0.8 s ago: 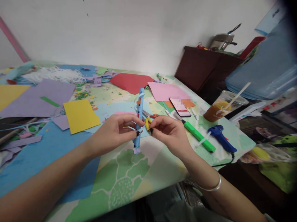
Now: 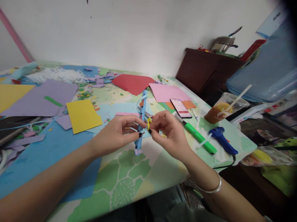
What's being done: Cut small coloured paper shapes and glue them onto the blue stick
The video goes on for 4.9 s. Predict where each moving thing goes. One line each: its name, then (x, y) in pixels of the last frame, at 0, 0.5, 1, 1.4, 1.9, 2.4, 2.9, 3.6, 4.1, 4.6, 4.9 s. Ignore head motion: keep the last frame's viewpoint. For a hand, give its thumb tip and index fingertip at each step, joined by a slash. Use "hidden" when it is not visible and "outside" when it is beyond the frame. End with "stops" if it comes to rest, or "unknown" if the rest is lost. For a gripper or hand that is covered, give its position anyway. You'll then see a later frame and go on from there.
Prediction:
decorated blue paper stick: (142, 122) (142, 121) (143, 121) (144, 120) (140, 121) (142, 120) (142, 120) (142, 120) (141, 120) (139, 119) (135, 116)
left hand: (144, 134)/(148, 130) (140, 134)/(149, 130) (138, 136)/(149, 132) (138, 136)/(148, 136) (139, 133)/(146, 131) (144, 132)/(146, 131) (142, 131)/(143, 132) (142, 132)/(145, 133) (140, 133)/(144, 132) (136, 126)/(143, 128) (135, 124)/(139, 125)
right hand: (153, 132)/(154, 124) (151, 133)/(157, 127) (150, 132)/(157, 128) (150, 133)/(154, 129) (157, 131)/(156, 129) (147, 134)/(148, 135) (147, 133)/(149, 134) (148, 131)/(151, 132) (151, 130)/(155, 132) (156, 121)/(156, 126) (153, 120)/(153, 120)

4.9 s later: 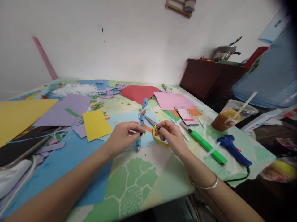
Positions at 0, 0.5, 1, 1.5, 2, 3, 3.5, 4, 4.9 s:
decorated blue paper stick: (142, 125) (140, 123) (143, 125) (147, 129) (147, 129) (145, 127) (143, 124) (132, 118) (125, 117)
left hand: (142, 133)/(146, 134) (142, 131)/(131, 125) (147, 134)/(139, 128) (149, 137)/(140, 131) (148, 139)/(140, 131) (147, 137)/(139, 129) (146, 133)/(138, 128) (136, 123)/(129, 121) (124, 115)/(125, 113)
right hand: (159, 128)/(158, 129) (154, 135)/(155, 137) (151, 134)/(149, 135) (150, 138)/(150, 138) (150, 138)/(150, 138) (151, 137)/(152, 136) (154, 133)/(155, 133) (156, 129)/(155, 133) (154, 133)/(153, 136)

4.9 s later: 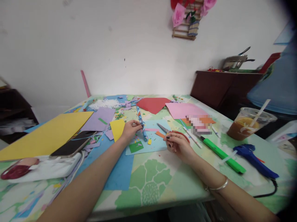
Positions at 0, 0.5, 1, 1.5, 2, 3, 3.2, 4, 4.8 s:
decorated blue paper stick: (142, 125) (143, 126) (145, 126) (151, 124) (142, 122) (146, 121) (146, 121) (140, 131) (143, 134)
orange paper strip: (160, 134) (160, 134) (157, 134) (159, 132) (161, 124) (157, 131) (157, 131) (156, 135) (157, 136)
small yellow paper sheet: (117, 129) (117, 129) (117, 129) (117, 129) (117, 129) (117, 129) (117, 129) (117, 129) (113, 109)
small lilac paper rectangle: (110, 134) (110, 134) (110, 134) (110, 134) (110, 134) (110, 134) (110, 134) (110, 134) (102, 107)
left hand: (141, 123)/(141, 121) (142, 123)/(142, 121) (143, 124)/(141, 125) (146, 128)/(141, 127) (134, 120)/(130, 118) (140, 123)/(136, 119) (140, 123)/(136, 119) (135, 125)/(133, 122) (101, 110)/(100, 110)
right hand: (167, 138)/(166, 140) (164, 132)/(164, 129) (156, 131)/(156, 129) (156, 126)/(157, 124) (165, 119)/(166, 119) (159, 128)/(158, 126) (159, 129)/(158, 126) (159, 130)/(158, 125) (159, 123)/(161, 128)

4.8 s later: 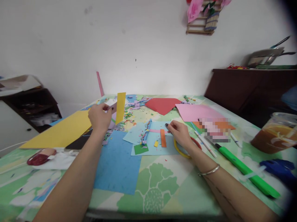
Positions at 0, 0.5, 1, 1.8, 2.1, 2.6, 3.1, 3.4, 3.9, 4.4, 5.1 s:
small yellow paper sheet: (121, 108) (133, 121) stops
small lilac paper rectangle: (112, 105) (161, 122) (162, 119) (162, 124) (165, 128) (161, 116) (160, 116) (160, 116) (160, 116) (160, 117) (162, 119)
left hand: (111, 108)/(110, 108) (155, 132)/(156, 130) (152, 125)/(154, 122) (149, 121)/(152, 116) (155, 133)/(159, 129) (154, 127)/(155, 123) (158, 129)/(155, 125) (158, 127)/(156, 127) (158, 127)/(154, 128) (158, 128)/(154, 128) (160, 130)/(150, 124)
right hand: (168, 125)/(169, 131) (163, 132)/(163, 118) (169, 127)/(168, 123) (170, 127)/(170, 124) (172, 127)/(170, 120) (165, 129)/(165, 126) (166, 126)/(168, 126) (166, 127)/(168, 126) (166, 126)/(167, 127) (165, 127)/(168, 128) (162, 130)/(168, 124)

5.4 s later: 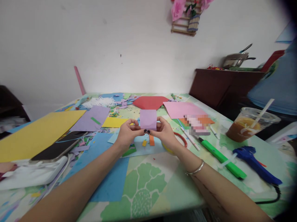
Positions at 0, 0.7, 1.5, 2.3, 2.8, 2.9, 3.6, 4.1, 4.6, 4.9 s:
small lilac paper rectangle: (148, 120) (147, 122) (146, 120) (147, 122) (149, 124) (152, 128) (151, 169) (150, 168) (154, 167) (152, 167)
green utility knife: (221, 157) (221, 157) (221, 157) (221, 157) (221, 157) (221, 157) (217, 155) (223, 176) (208, 191) (202, 186)
left hand: (148, 131)/(138, 125) (149, 133)/(143, 125) (143, 132)/(136, 126) (141, 132)/(136, 123) (148, 135)/(139, 127) (150, 139)/(140, 132) (141, 175)/(133, 164) (138, 180)/(135, 180) (149, 175)/(155, 173) (147, 174)/(154, 176)
right hand: (147, 131)/(151, 122) (149, 133)/(150, 124) (154, 131)/(154, 122) (157, 130)/(157, 121) (176, 128)/(173, 124) (188, 137)/(186, 135) (225, 167)/(227, 162) (246, 190)/(227, 164) (225, 215)/(216, 197) (216, 200)/(207, 183)

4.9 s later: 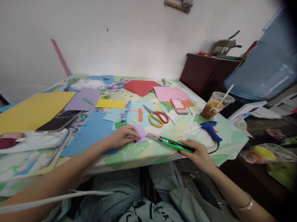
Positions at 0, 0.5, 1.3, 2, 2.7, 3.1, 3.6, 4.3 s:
green utility knife: (174, 144) (175, 144) (175, 145) (173, 147) (170, 146) (168, 147) (167, 148) (163, 149)
right hand: (180, 150)/(177, 142) (180, 150)/(176, 142) (180, 151)/(176, 143) (178, 152)/(174, 144) (175, 152)/(172, 144) (174, 152)/(170, 144) (172, 153)/(169, 145) (169, 153)/(165, 145)

